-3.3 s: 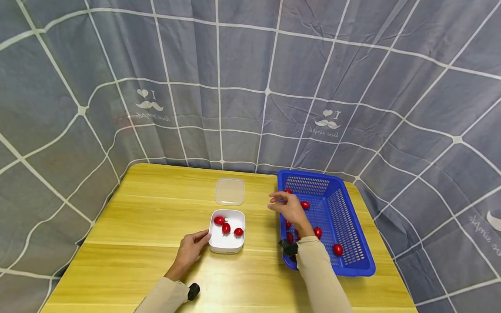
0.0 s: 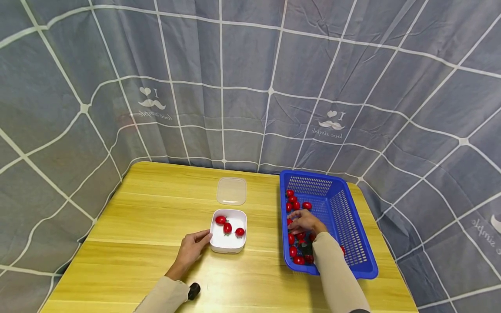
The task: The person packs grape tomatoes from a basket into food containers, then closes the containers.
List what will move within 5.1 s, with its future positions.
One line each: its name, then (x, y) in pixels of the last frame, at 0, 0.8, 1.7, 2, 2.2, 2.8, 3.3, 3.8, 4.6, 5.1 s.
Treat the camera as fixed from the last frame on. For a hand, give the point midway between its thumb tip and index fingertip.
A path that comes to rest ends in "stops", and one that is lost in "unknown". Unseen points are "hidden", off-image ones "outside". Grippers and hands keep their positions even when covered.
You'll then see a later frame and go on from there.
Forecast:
red grape tomato: (290, 223) (290, 215) (281, 209) (273, 209) (267, 209) (254, 211) (246, 213) (241, 214) (238, 224) (238, 224)
right hand: (285, 225) (287, 217) (276, 210) (268, 211) (263, 211) (250, 213) (240, 216) (237, 216) (244, 211) (253, 208)

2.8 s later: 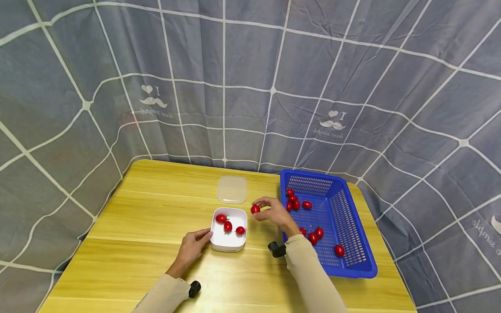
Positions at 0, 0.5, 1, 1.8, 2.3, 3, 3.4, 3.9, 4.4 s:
red grape tomato: (255, 210) (247, 212) (242, 212) (239, 223) stops
right hand: (251, 212) (241, 214) (238, 215) (245, 210) (254, 207) (270, 205) (279, 206) (287, 212) (289, 223)

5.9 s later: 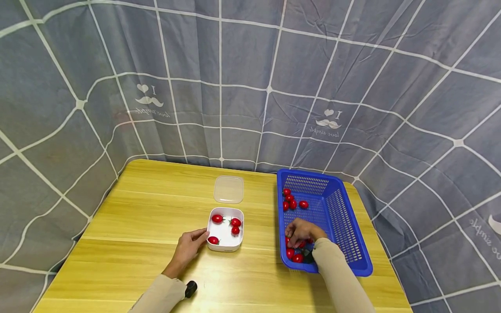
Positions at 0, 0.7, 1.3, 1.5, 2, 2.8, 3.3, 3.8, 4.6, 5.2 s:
red grape tomato: (288, 240) (288, 234) (288, 219) (287, 216) (275, 212) (249, 210) (235, 213) (224, 218) (218, 222) (223, 233)
right hand: (286, 244) (285, 235) (286, 220) (285, 217) (272, 212) (246, 211) (231, 213) (219, 220) (214, 225) (219, 218)

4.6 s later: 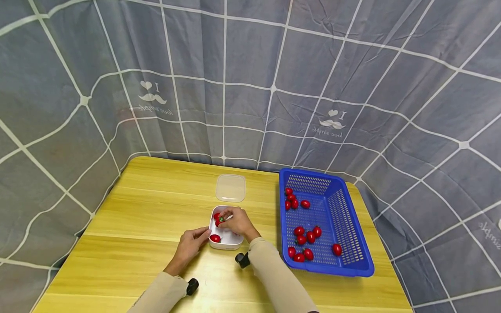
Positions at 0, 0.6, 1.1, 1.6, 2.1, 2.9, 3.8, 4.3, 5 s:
red grape tomato: (221, 221) (225, 232) stops
right hand: (216, 223) (222, 217) (235, 208) (255, 205) (276, 207) (294, 217) (298, 229) (296, 231) (294, 224)

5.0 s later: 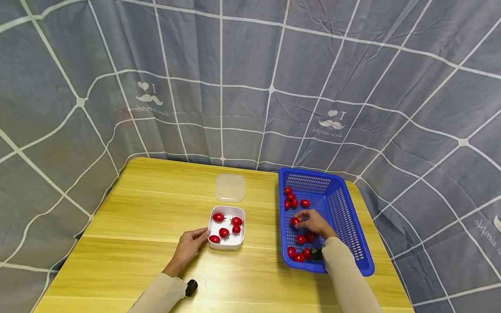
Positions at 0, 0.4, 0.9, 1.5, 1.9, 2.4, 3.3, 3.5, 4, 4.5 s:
red grape tomato: (295, 222) (294, 217) (293, 208) (282, 205) (273, 204) (260, 203) (234, 208) (229, 210) (223, 216) (221, 221)
right hand: (293, 224) (292, 219) (290, 209) (279, 207) (271, 206) (257, 205) (230, 210) (226, 212) (219, 219) (216, 223)

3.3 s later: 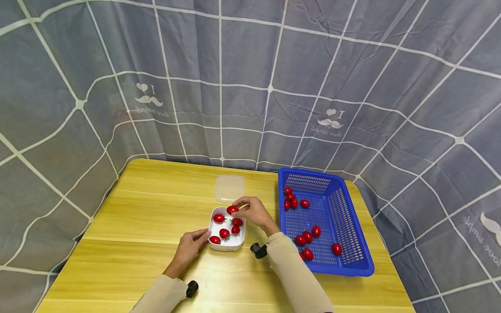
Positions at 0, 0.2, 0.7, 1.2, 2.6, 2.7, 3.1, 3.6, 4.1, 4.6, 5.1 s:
red grape tomato: (233, 210) (228, 212) (222, 218) (220, 223) (215, 230) stops
right hand: (229, 212) (225, 214) (218, 220) (215, 225) (245, 200) (249, 199) (267, 198) (283, 207) (294, 224) (297, 235) (295, 244)

